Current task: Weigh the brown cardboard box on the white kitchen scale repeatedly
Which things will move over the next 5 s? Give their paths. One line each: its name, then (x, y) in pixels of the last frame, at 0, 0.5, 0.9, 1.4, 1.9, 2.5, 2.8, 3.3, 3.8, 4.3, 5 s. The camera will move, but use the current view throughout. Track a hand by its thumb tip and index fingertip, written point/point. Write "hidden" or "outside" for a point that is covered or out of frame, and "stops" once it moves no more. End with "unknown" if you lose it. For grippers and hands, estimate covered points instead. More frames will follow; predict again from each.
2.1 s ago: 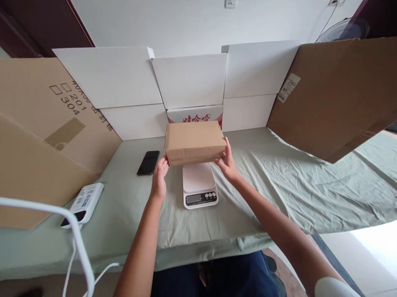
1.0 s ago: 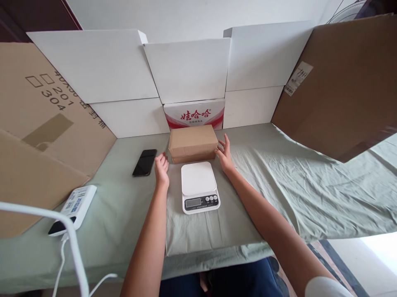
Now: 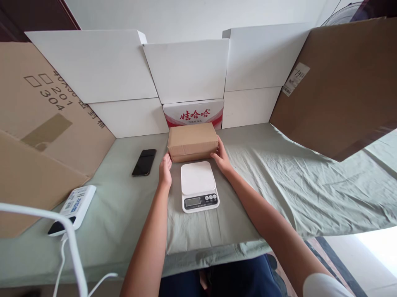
small brown cardboard box: (193, 141) (195, 153) (198, 165) (197, 165) (197, 165) (197, 165) (197, 165) (198, 165) (199, 165) (197, 142) (195, 142)
left hand: (162, 156)/(170, 151) (157, 179)/(163, 167) (160, 203)/(168, 185) (161, 199)/(166, 183) (157, 201)/(161, 182) (151, 199)/(159, 182) (155, 199)/(163, 182) (158, 199)/(166, 183) (158, 199)/(167, 183) (159, 168)/(167, 159) (166, 155)/(174, 151)
right hand: (211, 153)/(216, 136) (220, 176)/(227, 154) (226, 183)/(231, 160) (224, 183)/(230, 160) (227, 183)/(234, 159) (234, 172)/(237, 155) (232, 173)/(231, 156) (232, 175)/(229, 158) (231, 175)/(229, 158) (228, 157)/(229, 139) (215, 150)/(217, 137)

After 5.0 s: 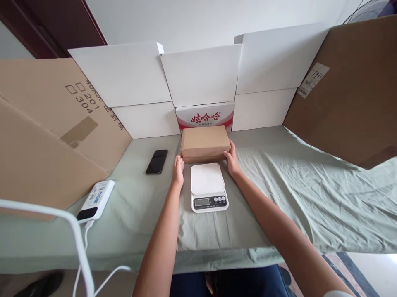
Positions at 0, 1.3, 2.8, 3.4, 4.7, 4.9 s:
small brown cardboard box: (205, 144) (205, 145) (203, 146) (202, 141) (206, 167) (206, 166)
left hand: (178, 155)/(184, 152) (177, 155)/(183, 152) (178, 157)/(183, 157) (174, 160)/(176, 152) (168, 192)/(173, 179) (169, 192)/(174, 179)
right hand: (224, 152)/(227, 139) (224, 152)/(227, 139) (223, 152)/(223, 140) (224, 156)/(228, 139) (237, 181)/(242, 162) (237, 181)/(239, 163)

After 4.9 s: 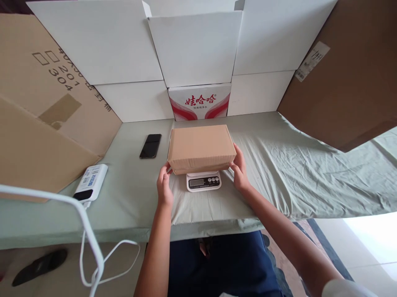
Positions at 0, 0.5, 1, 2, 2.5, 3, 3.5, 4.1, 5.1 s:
small brown cardboard box: (201, 148) (201, 149) (201, 149) (199, 122) (199, 131) (199, 131) (199, 126) (200, 150) (200, 149)
left hand: (165, 173)/(170, 162) (165, 172)/(171, 161) (166, 172)/(170, 162) (167, 141)/(173, 136) (170, 140)/(176, 137) (168, 139)/(174, 136) (170, 144)/(174, 137) (164, 178)/(170, 163) (155, 177)/(161, 161)
right hand: (230, 162)/(233, 145) (230, 162)/(230, 146) (230, 162)/(230, 146) (224, 136)/(225, 121) (219, 136)/(222, 125) (222, 135)/(224, 125) (221, 139)/(224, 124) (227, 164)/(230, 144) (240, 155)/(241, 143)

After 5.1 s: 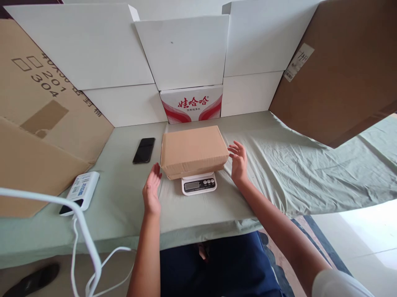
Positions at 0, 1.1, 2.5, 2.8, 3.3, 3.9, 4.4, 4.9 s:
small brown cardboard box: (194, 152) (194, 152) (194, 152) (193, 151) (193, 121) (193, 132) stops
left hand: (147, 182)/(155, 166) (149, 182)/(156, 167) (154, 182)/(161, 167) (157, 182)/(163, 167) (162, 141)/(167, 134) (165, 142)/(171, 139) stops
right hand: (234, 155)/(234, 143) (231, 156)/(229, 146) (231, 154)/(225, 146) (227, 159)/(222, 145) (212, 134)/(218, 119) (212, 139)/(215, 127) stops

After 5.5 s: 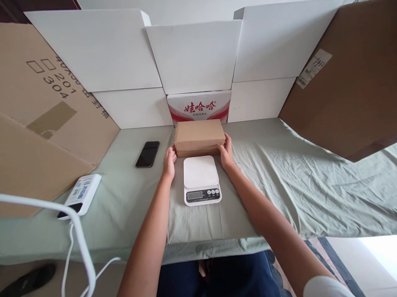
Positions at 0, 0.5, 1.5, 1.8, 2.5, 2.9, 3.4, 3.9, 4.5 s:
small brown cardboard box: (199, 138) (199, 137) (199, 159) (199, 159) (199, 159) (199, 159) (199, 159) (198, 131) (197, 138)
left hand: (170, 148)/(176, 144) (171, 148)/(177, 143) (161, 190)/(167, 173) (156, 191)/(161, 172) (155, 191)/(162, 173) (155, 191)/(162, 172) (157, 191)/(166, 174) (165, 151)/(171, 142) (168, 151)/(174, 144)
right hand: (219, 146)/(222, 133) (218, 146)/(221, 133) (225, 176)/(230, 154) (236, 170)/(242, 151) (239, 166)/(238, 151) (239, 168)/(236, 152) (237, 172)/(233, 153) (222, 144)/(227, 127) (216, 148)/(220, 133)

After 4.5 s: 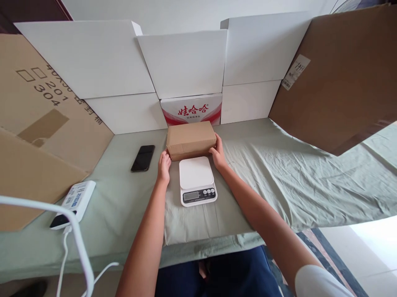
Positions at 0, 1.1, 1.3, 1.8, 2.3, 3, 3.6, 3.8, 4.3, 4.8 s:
small brown cardboard box: (191, 140) (191, 140) (191, 140) (190, 137) (192, 141) (194, 159) stops
left hand: (163, 153)/(169, 147) (157, 154)/(166, 148) (160, 153)/(168, 149) (161, 155)/(167, 148) (160, 169)/(164, 156) (157, 194)/(162, 177) (151, 194)/(157, 176) (153, 193)/(160, 176) (155, 195)/(163, 177) (152, 191)/(161, 174)
right hand: (210, 149)/(213, 134) (214, 149)/(215, 135) (213, 150)/(213, 136) (211, 148)/(213, 135) (215, 158)/(219, 140) (223, 175)/(224, 156) (231, 170)/(230, 154) (231, 169)/(230, 154) (228, 171)/(226, 155) (226, 169)/(224, 152)

